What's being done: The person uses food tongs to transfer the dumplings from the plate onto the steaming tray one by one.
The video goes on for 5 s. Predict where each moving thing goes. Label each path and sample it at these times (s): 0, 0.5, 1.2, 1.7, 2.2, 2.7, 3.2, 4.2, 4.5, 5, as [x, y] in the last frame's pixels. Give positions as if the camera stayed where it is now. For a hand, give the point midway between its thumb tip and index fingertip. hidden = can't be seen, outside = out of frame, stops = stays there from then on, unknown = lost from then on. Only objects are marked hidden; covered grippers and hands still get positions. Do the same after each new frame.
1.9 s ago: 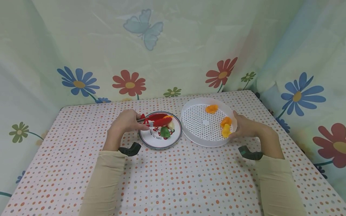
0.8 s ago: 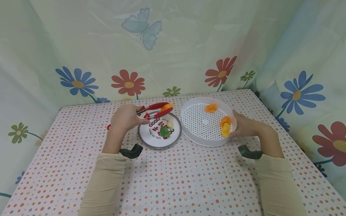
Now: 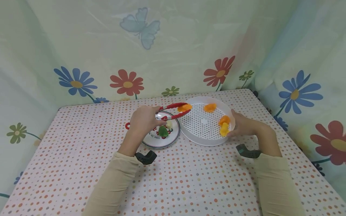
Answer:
red and steel food tongs: [160, 115] [170, 114] [178, 111] [181, 109] [182, 109] [183, 109] [183, 109] [182, 109] [180, 111] [175, 115]
orange dumpling: [184, 108] [191, 108] [196, 108] [198, 107] stops
left hand: [171, 116] [179, 116] [187, 116] [191, 116] [193, 115] [193, 115] [193, 115] [193, 117] [190, 117] [185, 116]

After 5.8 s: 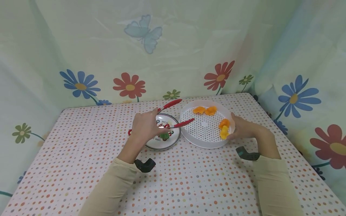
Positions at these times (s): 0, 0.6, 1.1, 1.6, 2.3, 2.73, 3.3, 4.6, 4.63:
red and steel food tongs: [162, 120] [149, 118] [146, 122] [146, 127] [146, 128] [145, 127] [146, 127] stops
green dumpling: [164, 136] [164, 136] [164, 136] [165, 131] [166, 130] stops
left hand: [171, 121] [158, 118] [154, 122] [156, 127] [157, 128] [157, 128] [158, 127] stops

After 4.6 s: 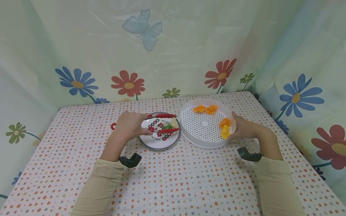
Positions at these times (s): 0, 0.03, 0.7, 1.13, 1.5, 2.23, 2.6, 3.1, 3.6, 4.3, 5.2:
red and steel food tongs: [147, 124] [147, 124] [148, 123] [150, 122] [154, 120] [171, 117] [181, 116] [188, 116] [194, 114] stops
cream white dumpling: [174, 122] [173, 122] [176, 121] [178, 120] [181, 118] [197, 115] [206, 116] [212, 117] [217, 116] stops
left hand: [158, 125] [158, 125] [160, 124] [162, 123] [165, 122] [183, 118] [192, 118] [200, 118] [205, 117] stops

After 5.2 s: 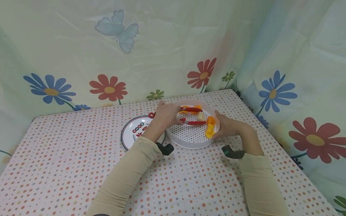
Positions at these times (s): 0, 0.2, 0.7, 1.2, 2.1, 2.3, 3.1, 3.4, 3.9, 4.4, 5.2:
red and steel food tongs: [179, 115] [178, 116] [178, 116] [175, 116] [143, 122] [140, 121] [120, 127] [121, 129] [121, 132] stops
left hand: [189, 118] [189, 118] [188, 120] [185, 118] [154, 123] [149, 121] [134, 128] [134, 130] [134, 133] stops

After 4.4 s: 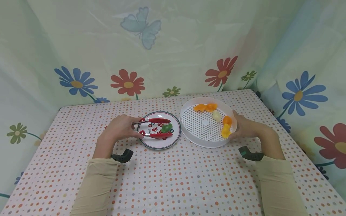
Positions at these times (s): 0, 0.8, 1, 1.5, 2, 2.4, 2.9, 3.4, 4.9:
red and steel food tongs: [139, 127] [140, 127] [140, 127] [140, 126] [140, 124] [141, 121] [145, 119] [161, 120] [186, 119]
green dumpling: [167, 128] [167, 128] [167, 128] [167, 126] [168, 124] [169, 120] [174, 116] [187, 118] [206, 118]
left hand: [151, 128] [150, 128] [150, 128] [151, 127] [151, 126] [151, 123] [156, 120] [171, 121] [197, 121]

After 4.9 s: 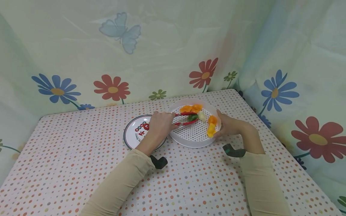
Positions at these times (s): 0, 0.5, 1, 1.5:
red and steel food tongs: [172, 121] [172, 120] [142, 123] [134, 133]
left hand: [183, 122] [183, 122] [152, 121] [143, 131]

